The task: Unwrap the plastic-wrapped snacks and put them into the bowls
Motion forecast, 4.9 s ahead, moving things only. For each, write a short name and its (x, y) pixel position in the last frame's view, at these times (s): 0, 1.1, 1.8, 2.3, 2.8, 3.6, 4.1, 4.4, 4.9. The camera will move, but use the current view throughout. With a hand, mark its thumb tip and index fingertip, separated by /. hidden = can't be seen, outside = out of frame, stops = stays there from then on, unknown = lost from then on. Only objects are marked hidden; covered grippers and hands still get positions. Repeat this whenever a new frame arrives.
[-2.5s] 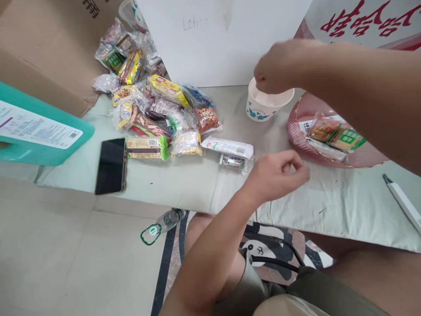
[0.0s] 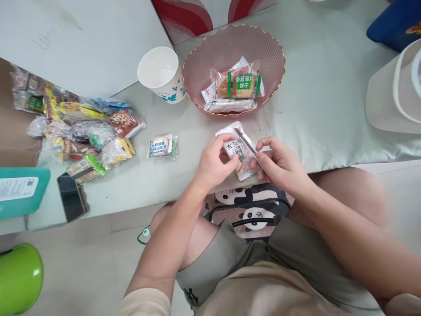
white snack packet with orange sticks pictured: (239, 151) (223, 147) (223, 148) (227, 142) (230, 141) (235, 153) (228, 153) stops
clear plastic wrap: (239, 151) (223, 145) (227, 146) (234, 143) (239, 142) (243, 142) (242, 134) (240, 146) (237, 163)
white utility knife: (250, 147) (312, 127) (329, 120) stops
left hand: (235, 157)/(235, 140) (197, 145)/(191, 140) (202, 136)/(193, 135) (180, 119)/(181, 135) (211, 138)/(205, 131) (213, 138)/(213, 143) (206, 135)/(206, 141) (202, 132)/(201, 138) (222, 168)/(220, 159)
right hand: (253, 155)/(256, 153) (315, 132)/(314, 122) (238, 155)/(233, 135) (257, 142)/(255, 145) (254, 146)/(252, 139) (269, 127)/(265, 127) (244, 150)/(239, 145) (249, 174)/(250, 181) (239, 153)/(231, 147)

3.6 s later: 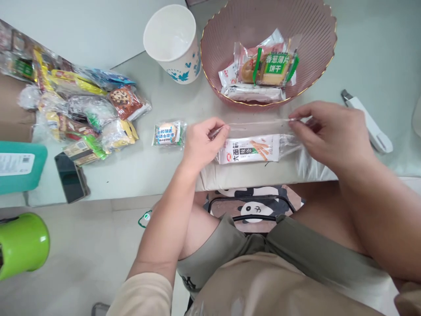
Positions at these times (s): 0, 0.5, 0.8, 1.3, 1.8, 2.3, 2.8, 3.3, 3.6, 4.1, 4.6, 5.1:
white snack packet with orange sticks pictured: (250, 149) (242, 148) (241, 146) (240, 146) (261, 141) (312, 68) (248, 74) stops
clear plastic wrap: (258, 137) (258, 129) (254, 142) (250, 161) (251, 167) (254, 164) (243, 157) (288, 159) (272, 177) (263, 161) (266, 150) (249, 129)
left hand: (227, 129)/(227, 135) (219, 125)/(218, 132) (214, 122)/(212, 128) (234, 164)/(234, 154) (206, 176)/(208, 183) (209, 168)/(205, 172) (213, 149)/(210, 152) (222, 172)/(227, 158) (229, 161)/(230, 137) (207, 126)/(206, 127) (226, 151)/(228, 148) (224, 138)/(217, 130)
right hand: (295, 124)/(289, 123) (262, 147)/(256, 141) (265, 175)/(264, 181) (256, 150)/(246, 142) (271, 154)/(262, 134) (339, 71)/(364, 33) (243, 195)/(235, 165) (295, 152)/(291, 156) (284, 180)/(279, 182) (290, 158)/(286, 153) (280, 141)/(283, 129) (286, 133)/(288, 128)

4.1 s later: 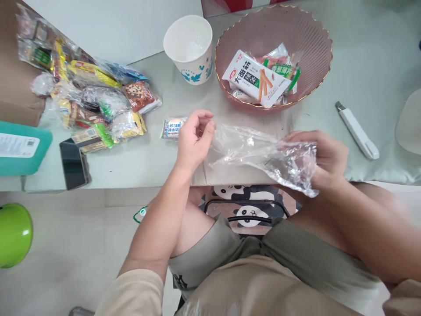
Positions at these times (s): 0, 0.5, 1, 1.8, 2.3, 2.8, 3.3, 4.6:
clear plastic wrap: (264, 156) (267, 147) (253, 127) (259, 127) (263, 134) (261, 132) (264, 140) (249, 126)
left hand: (215, 122)/(214, 123) (231, 145)/(232, 144) (230, 133)/(223, 127) (221, 128)/(221, 130) (224, 135)/(228, 134) (215, 134)/(214, 141) (228, 140)/(225, 116) (219, 124)/(220, 124)
right hand: (289, 153)/(286, 149) (280, 139)/(284, 129) (286, 134)/(288, 129) (307, 111)/(295, 128) (277, 129)/(275, 134) (317, 102)/(294, 126) (300, 111)/(282, 133) (286, 138)/(285, 129)

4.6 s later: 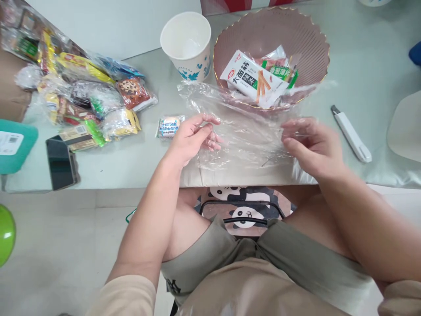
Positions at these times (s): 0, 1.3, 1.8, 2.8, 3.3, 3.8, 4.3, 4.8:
clear plastic wrap: (247, 127) (246, 129) (246, 165) (254, 156) (250, 150) (251, 144) (261, 153) (240, 153)
left hand: (217, 125)/(218, 124) (216, 130)/(206, 106) (231, 157)/(235, 121) (244, 144)/(246, 149) (247, 148)/(244, 133) (252, 152)/(250, 143) (240, 137)/(241, 145) (230, 154)/(225, 136)
right hand: (283, 140)/(282, 131) (291, 139)/(289, 120) (253, 178)/(249, 169) (265, 144)/(261, 152) (257, 150)/(266, 117) (256, 153)/(259, 152) (270, 143)/(265, 146) (242, 163)/(247, 149)

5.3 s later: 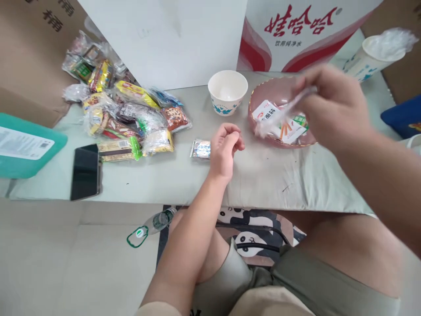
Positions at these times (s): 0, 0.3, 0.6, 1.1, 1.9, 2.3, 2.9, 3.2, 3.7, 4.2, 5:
clear plastic wrap: (283, 111) (227, 88) (230, 93) hidden hidden hidden hidden hidden hidden hidden hidden
white utility knife: (356, 169) (356, 169) (356, 169) (356, 169) (356, 169) (352, 164) (281, 165) (295, 177) (324, 163) (345, 172) (345, 172)
small green-edged biscuit packet: (202, 149) (202, 149) (202, 149) (231, 157) (278, 170) (247, 159) (256, 150) (243, 146) (252, 166) (265, 170) (267, 175)
clear plastic wrap: (202, 149) (202, 149) (202, 149) (232, 158) (279, 173) (247, 160) (255, 151) (242, 147) (252, 166) (264, 169) (251, 165)
left hand: (240, 131)/(236, 134) (234, 130)/(235, 139) (232, 129)/(232, 141) (167, 127)/(187, 152) (306, 185)/(288, 169) (260, 167)/(247, 151) (263, 162)/(255, 147) (249, 153)/(240, 140) (260, 173)/(258, 162) (280, 183)/(270, 171) (240, 154)/(243, 163)
right hand: (297, 103)/(289, 96) (229, 83)/(225, 57) (227, 86)/(227, 85) (207, 135)/(201, 128) (311, 178)/(308, 174) (341, 168)/(347, 164) (272, 173)/(270, 174) (287, 181)/(284, 181) (306, 169)/(299, 163) (277, 177)/(279, 179) (282, 172)/(275, 171)

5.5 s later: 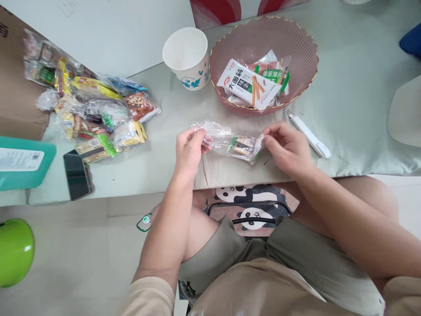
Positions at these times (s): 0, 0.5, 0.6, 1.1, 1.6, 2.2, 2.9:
small green-edged biscuit packet: (244, 147) (237, 144) (239, 145) (238, 146) (232, 148) (233, 158) (233, 158)
clear plastic wrap: (229, 141) (236, 142) (241, 144) (244, 141) (219, 136) (223, 145) (233, 154)
left hand: (204, 131)/(206, 140) (187, 140)/(189, 147) (186, 137)/(186, 140) (212, 131)/(212, 139) (195, 106)/(184, 110) (216, 159)/(215, 165) (215, 217)/(209, 221)
right hand: (262, 137)/(259, 138) (294, 140)/(291, 141) (302, 137)/(295, 135) (280, 123)/(275, 125) (257, 139)/(245, 134) (257, 156)/(258, 163) (272, 180)/(273, 180)

